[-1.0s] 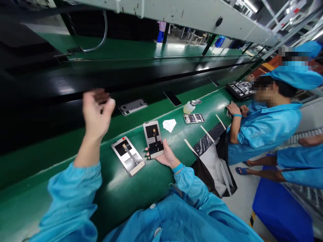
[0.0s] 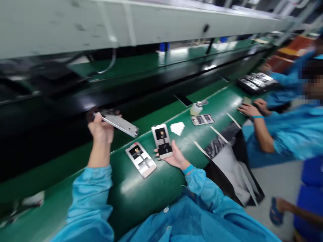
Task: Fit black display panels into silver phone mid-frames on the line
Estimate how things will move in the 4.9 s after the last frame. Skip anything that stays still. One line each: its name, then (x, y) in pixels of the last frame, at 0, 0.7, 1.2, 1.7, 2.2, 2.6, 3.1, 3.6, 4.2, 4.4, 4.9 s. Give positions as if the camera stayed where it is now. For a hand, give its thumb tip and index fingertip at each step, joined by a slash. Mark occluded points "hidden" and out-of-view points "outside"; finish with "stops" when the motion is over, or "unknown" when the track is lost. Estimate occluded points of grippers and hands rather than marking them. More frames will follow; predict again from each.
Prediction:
black display panel: (162, 141) (163, 144) (165, 144) (165, 136) (149, 149) (136, 156) (132, 160) (117, 156) (108, 155) (113, 154) (116, 169)
silver phone mid-frame: (133, 123) hidden hidden hidden hidden hidden hidden hidden hidden (7, 214) (17, 232)
right hand: (171, 137)/(156, 145) (168, 143)/(159, 147) (169, 143)/(161, 147) (168, 144)/(160, 141) (154, 181)/(144, 152) (146, 184)/(134, 156) (142, 186)/(129, 160) (122, 177)/(117, 146) (121, 176)/(115, 152) (121, 167)/(114, 150) (121, 131)/(126, 147)

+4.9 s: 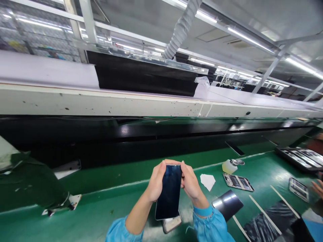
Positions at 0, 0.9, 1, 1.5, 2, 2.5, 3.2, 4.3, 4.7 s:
black display panel: (169, 192) (172, 180) (171, 182) (139, 166) (144, 163) (146, 162) (149, 162) (174, 181) (187, 153)
silver phone mid-frame: (169, 192) (170, 186) (169, 187) (138, 168) (142, 166) (143, 164) (146, 164) (168, 181) (185, 153)
black film sheet: (227, 204) (227, 204) (227, 204) (227, 204) (227, 204) (227, 204) (227, 204) (227, 204) (231, 197)
left hand: (166, 159)/(180, 167) (172, 161)/(177, 167) (168, 158)/(172, 165) (119, 144)/(126, 146) (123, 145)/(130, 146) (120, 150)/(127, 148) (124, 146)/(135, 145) (168, 148)/(174, 156) (187, 131)/(191, 136)
right hand: (181, 159)/(172, 175) (177, 160)/(168, 176) (176, 159)/(166, 173) (153, 176)/(154, 197) (149, 181)/(155, 200) (148, 186)/(153, 205) (165, 169)/(171, 189) (174, 153)/(168, 160) (233, 191)/(241, 190)

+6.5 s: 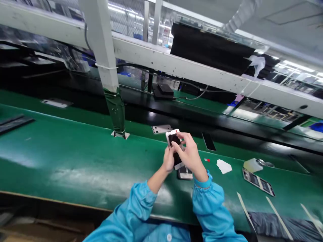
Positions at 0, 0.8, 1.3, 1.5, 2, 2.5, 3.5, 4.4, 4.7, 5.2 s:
black display panel: (175, 148) (169, 145) (161, 140) (163, 142) (164, 144) (167, 145) (181, 147) (215, 144) (215, 145) (212, 146)
silver phone mid-frame: (161, 129) (161, 129) (161, 129) (161, 129) (161, 129) (161, 129) (161, 129) (188, 135) (191, 149) (189, 156)
left hand: (176, 143)/(182, 140) (175, 146)/(170, 137) (169, 135)/(167, 137) (173, 137)/(171, 140) (174, 139)/(173, 142) (176, 140)/(174, 142) unknown
right hand: (173, 142)/(175, 135) (176, 132)/(175, 137) (211, 148)/(217, 156) (207, 153)/(213, 161) (205, 154)/(210, 159) (208, 157)/(210, 159) (195, 149)/(185, 153) (219, 144)/(210, 142) (218, 146)/(214, 145) (212, 147)/(212, 144)

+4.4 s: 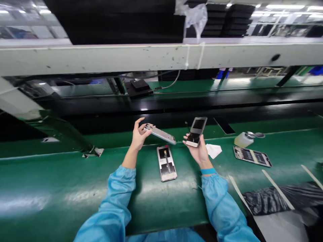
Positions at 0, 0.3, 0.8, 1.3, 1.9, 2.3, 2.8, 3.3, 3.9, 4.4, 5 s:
black display panel: (196, 132) (193, 133) (190, 135) (192, 132) (173, 137) (151, 143) (142, 138) (145, 138) (139, 144) (140, 141) (157, 161)
silver phone mid-frame: (160, 134) (96, 162) (93, 178) (84, 163) (90, 153) (91, 148) (84, 152) (69, 157) (61, 154) (107, 143) (149, 153)
left hand: (154, 129)/(145, 119) (120, 144)/(139, 125) (93, 165)/(129, 131) (92, 138)/(114, 124) (88, 125)/(110, 114) (72, 129)/(96, 114) (100, 136)/(112, 119) (109, 139)/(117, 123) (126, 144)/(128, 128) (124, 134)/(135, 122) (141, 138)/(162, 141)
right hand: (197, 132)/(188, 133) (194, 137)/(192, 134) (188, 139)/(189, 135) (189, 140)/(191, 133) unknown

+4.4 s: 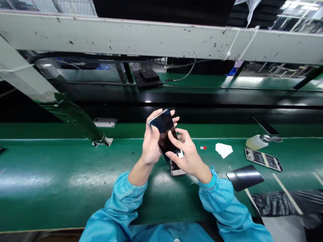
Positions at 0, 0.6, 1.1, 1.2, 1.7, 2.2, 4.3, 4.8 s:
black display panel: (166, 134) (192, 154) (189, 154) (187, 153) (156, 130) (148, 132) (171, 122) (183, 123)
silver phone mid-frame: (164, 135) (186, 157) (184, 156) (183, 154) (151, 130) (147, 132) (168, 122) (180, 123)
black film sheet: (245, 177) (245, 177) (245, 177) (245, 177) (245, 177) (245, 177) (245, 177) (242, 168)
left hand: (156, 125)/(161, 113) (172, 131)/(190, 136) (184, 133)/(191, 138) (179, 128)/(189, 135) (124, 107)/(139, 108) (113, 111)/(137, 110) (169, 121)/(172, 117) unknown
right hand: (165, 153)/(164, 132) (198, 133)/(186, 148) (194, 132)/(191, 148) (197, 130)/(191, 148) (171, 142)/(170, 160) (168, 145)/(174, 160) (197, 143)/(201, 148) (240, 164)/(255, 166)

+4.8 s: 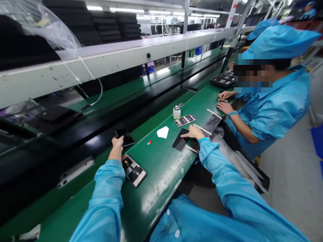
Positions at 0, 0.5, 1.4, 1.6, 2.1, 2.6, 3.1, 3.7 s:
black display panel: (120, 144) (131, 138) hidden hidden (127, 134) stops
silver phone mid-frame: (120, 144) (131, 137) hidden hidden hidden hidden hidden hidden
black display panel: (134, 170) (134, 170) (118, 153) (122, 152) (118, 152) (119, 150) (104, 152) (112, 151)
right hand: (180, 137)/(188, 132) (181, 134)/(183, 131) (110, 146)/(111, 141) (110, 144)/(112, 139) (105, 143)/(112, 140) (116, 137)/(124, 139) (150, 145)/(154, 144) (151, 145)/(156, 142)

